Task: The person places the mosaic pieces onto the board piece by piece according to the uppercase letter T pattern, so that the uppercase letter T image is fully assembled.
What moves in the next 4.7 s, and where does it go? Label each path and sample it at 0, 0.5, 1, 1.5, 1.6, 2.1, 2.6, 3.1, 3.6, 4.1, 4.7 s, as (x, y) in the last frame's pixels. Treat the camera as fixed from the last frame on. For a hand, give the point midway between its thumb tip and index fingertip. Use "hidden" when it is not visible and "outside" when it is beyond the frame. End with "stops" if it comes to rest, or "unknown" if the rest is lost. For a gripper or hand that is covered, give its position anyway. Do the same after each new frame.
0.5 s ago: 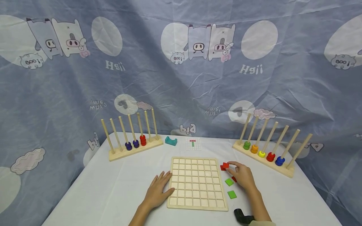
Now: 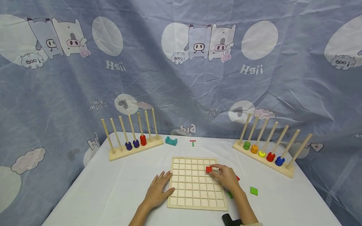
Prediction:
red square mosaic tile: (209, 169) (201, 167) stops
right hand: (214, 170) (206, 167) (206, 167) (206, 167) (206, 167) (206, 166) (217, 165) (229, 165) stops

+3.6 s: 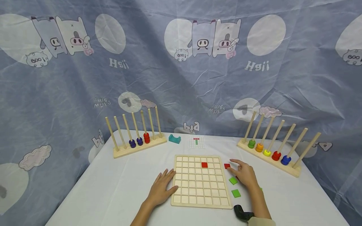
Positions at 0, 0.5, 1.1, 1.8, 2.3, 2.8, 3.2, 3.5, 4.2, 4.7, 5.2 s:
red square mosaic tile: (227, 166) (227, 166) (228, 166) (229, 168) (222, 168) (202, 170) (198, 166) (198, 165) stops
right hand: (233, 165) (233, 166) (233, 167) (235, 169) (227, 170) (207, 171) (203, 167) (203, 165) (203, 164) (206, 164) (215, 167)

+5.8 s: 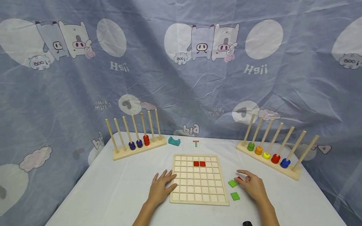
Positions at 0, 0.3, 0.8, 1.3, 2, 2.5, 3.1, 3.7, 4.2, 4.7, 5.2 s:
red square mosaic tile: (239, 179) (239, 179) (239, 179) (239, 179) (238, 178) (235, 177) (223, 178) (203, 173) (193, 164) (190, 161) (190, 162)
right hand: (240, 175) (244, 176) (244, 179) (244, 179) (243, 179) (240, 178) (227, 179) (207, 174) (197, 165) (194, 161) (194, 162)

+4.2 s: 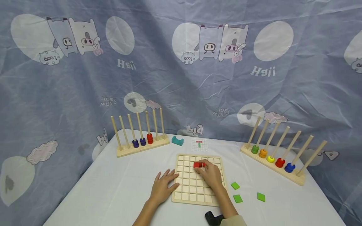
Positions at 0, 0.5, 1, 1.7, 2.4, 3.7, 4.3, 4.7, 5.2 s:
right hand: (200, 165) (197, 161) (197, 163) (197, 163) (209, 167) (237, 183) (240, 187) stops

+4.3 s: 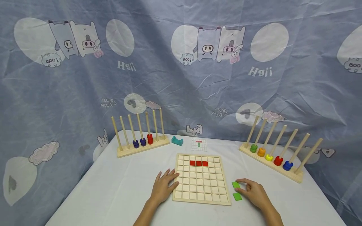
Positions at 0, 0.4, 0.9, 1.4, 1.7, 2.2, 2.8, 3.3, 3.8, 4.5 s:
green square mosaic tile: (236, 185) (236, 185) (235, 183) (221, 182) (212, 181) (203, 172) (200, 168) stops
right hand: (239, 185) (241, 186) (239, 184) (225, 183) (216, 182) (207, 174) (204, 169) (203, 169) (203, 169) (209, 176)

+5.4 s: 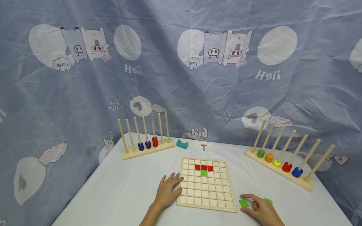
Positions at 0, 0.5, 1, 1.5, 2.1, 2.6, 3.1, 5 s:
green square mosaic tile: (244, 203) (244, 203) (244, 203) (244, 203) (244, 203) (241, 200) (228, 198) (205, 179)
right hand: (244, 203) (244, 204) (245, 204) (245, 204) (246, 204) (243, 201) (230, 200) (207, 179)

